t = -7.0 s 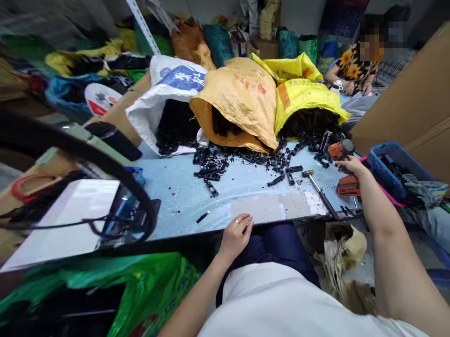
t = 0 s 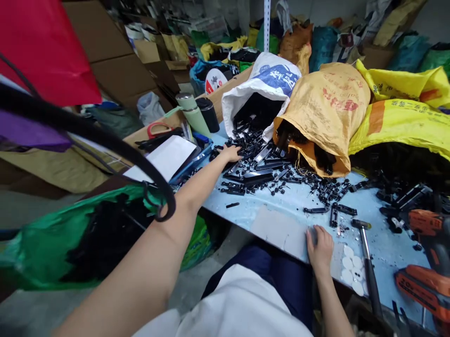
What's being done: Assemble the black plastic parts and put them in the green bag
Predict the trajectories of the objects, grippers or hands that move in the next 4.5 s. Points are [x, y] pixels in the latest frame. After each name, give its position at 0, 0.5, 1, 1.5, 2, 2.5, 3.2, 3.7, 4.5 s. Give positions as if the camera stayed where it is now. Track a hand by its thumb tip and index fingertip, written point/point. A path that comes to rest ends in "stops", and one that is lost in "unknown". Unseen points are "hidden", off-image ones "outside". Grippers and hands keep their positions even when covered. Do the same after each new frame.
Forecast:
long black plastic housing: hidden hidden hidden [279, 175] [304, 233] [301, 243] [303, 248] [295, 238] [288, 235]
small black plastic bracket: hidden hidden hidden [258, 189] [275, 226] [289, 233] [294, 234] [285, 221] hidden
left hand: [244, 158]/[241, 146] [272, 181]/[264, 166] [254, 162]/[251, 158] [254, 188]/[256, 184] [270, 229]/[274, 227] [288, 239]/[293, 229] [293, 241]/[300, 230] [282, 225]/[289, 213] [277, 231]/[283, 227]
right hand: [308, 233]/[311, 227] [306, 232]/[308, 227] [306, 232]/[308, 228] [280, 175]/[279, 178] [307, 238]/[318, 220] [301, 238]/[298, 223] [300, 248]/[298, 226] [295, 226]/[293, 210] [363, 191]/[365, 186]

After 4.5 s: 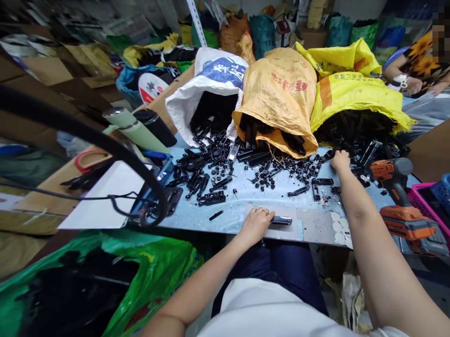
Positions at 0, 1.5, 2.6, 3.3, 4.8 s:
long black plastic housing: [280, 220] [274, 225] [263, 225] [279, 219] [288, 218]
small black plastic bracket: hidden [259, 241] hidden [265, 227] hidden
black plastic lever arm: hidden [311, 226] [289, 226] [305, 225] [297, 223]
left hand: [269, 221]/[274, 215] [288, 200]/[285, 188] [291, 238]/[283, 222] [258, 209]/[256, 206] [279, 232]/[284, 218]
right hand: [334, 159]/[335, 155] [317, 238]/[318, 232] [296, 233]/[302, 227] [294, 187]/[292, 186] [298, 231]/[293, 217]

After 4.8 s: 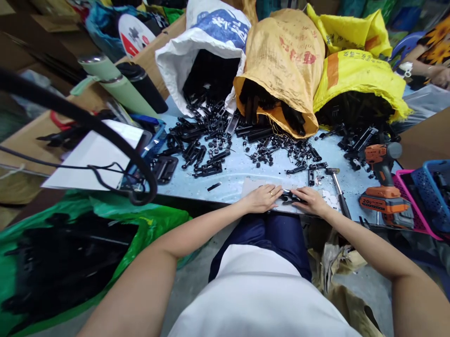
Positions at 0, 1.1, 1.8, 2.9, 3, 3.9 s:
long black plastic housing: [285, 193] [283, 197] [291, 260] hidden hidden hidden
black plastic lever arm: [291, 199] [287, 203] [304, 264] hidden hidden hidden
long black plastic housing: hidden hidden hidden [318, 119] [307, 144] [291, 186]
small black plastic bracket: hidden hidden hidden [216, 164] [216, 165] [277, 181]
left hand: [275, 205]/[281, 193] [281, 188]/[269, 191] [276, 261]/[289, 238] [224, 145]/[221, 141] [224, 152]/[222, 148] [276, 185]/[280, 178]
right hand: [293, 204]/[289, 192] [284, 207]/[290, 194] [298, 232]/[272, 217] [310, 123]/[315, 111] [299, 148]/[296, 136] [285, 184]/[278, 173]

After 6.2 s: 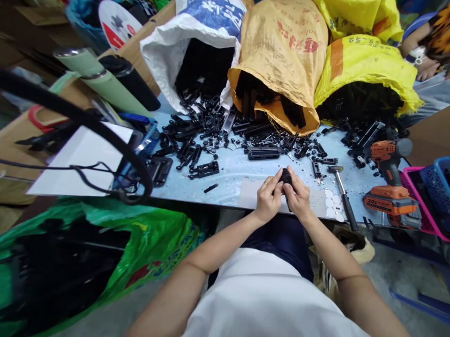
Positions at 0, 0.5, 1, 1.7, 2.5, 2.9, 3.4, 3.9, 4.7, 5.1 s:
long black plastic housing: [287, 185] [281, 186] [280, 197] [276, 193] [262, 193] [261, 194] [259, 195] [275, 196] stops
small black plastic bracket: [281, 180] [272, 180] hidden hidden hidden hidden hidden [262, 206] stops
black plastic lever arm: hidden hidden hidden [331, 160] [290, 206] [287, 206] [286, 202] [297, 205] stops
left hand: [279, 184]/[285, 169] [270, 182]/[274, 173] [270, 191]/[278, 189] [278, 183]/[277, 171] [278, 197]/[282, 192] [284, 212]/[281, 194] [284, 210]/[278, 197] [293, 156]/[295, 158] [254, 185]/[255, 188] [262, 189]/[263, 182]
right hand: [285, 187]/[283, 166] [277, 186]/[274, 169] [321, 137]/[323, 133] [333, 167]/[335, 163] [291, 210]/[294, 206] [287, 211]/[290, 207] [288, 205]/[291, 202] [301, 194]/[301, 191] [295, 186]/[293, 185] [293, 195]/[290, 195]

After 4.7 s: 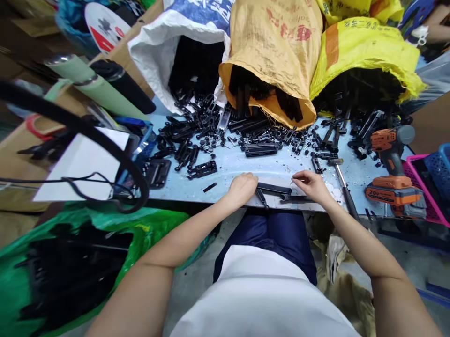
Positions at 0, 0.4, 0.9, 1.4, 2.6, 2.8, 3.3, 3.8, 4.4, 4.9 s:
long black plastic housing: [274, 189] [276, 189] [276, 190] [293, 215] hidden hidden hidden hidden hidden hidden
black plastic lever arm: [296, 198] [294, 198] [294, 200] [302, 222] hidden hidden hidden hidden hidden hidden
long black plastic housing: hidden hidden hidden hidden hidden [291, 152] [281, 178] [280, 183] [282, 179] [278, 181]
small black plastic bracket: [202, 169] [202, 169] [202, 169] [202, 169] [197, 167] [206, 166] [240, 170] [263, 174] [270, 176] [269, 176]
left hand: [253, 181]/[254, 184] [261, 184]/[262, 178] [262, 191]/[264, 186] [286, 207]/[276, 206] [218, 153]/[219, 147] [202, 171]/[205, 166] [241, 174]/[240, 162] [264, 177]/[269, 167] [270, 179]/[273, 169] [267, 179]/[273, 168]
right hand: [294, 180]/[292, 180] [292, 189]/[289, 189] [291, 197]/[285, 191] [308, 225]/[316, 216] unknown

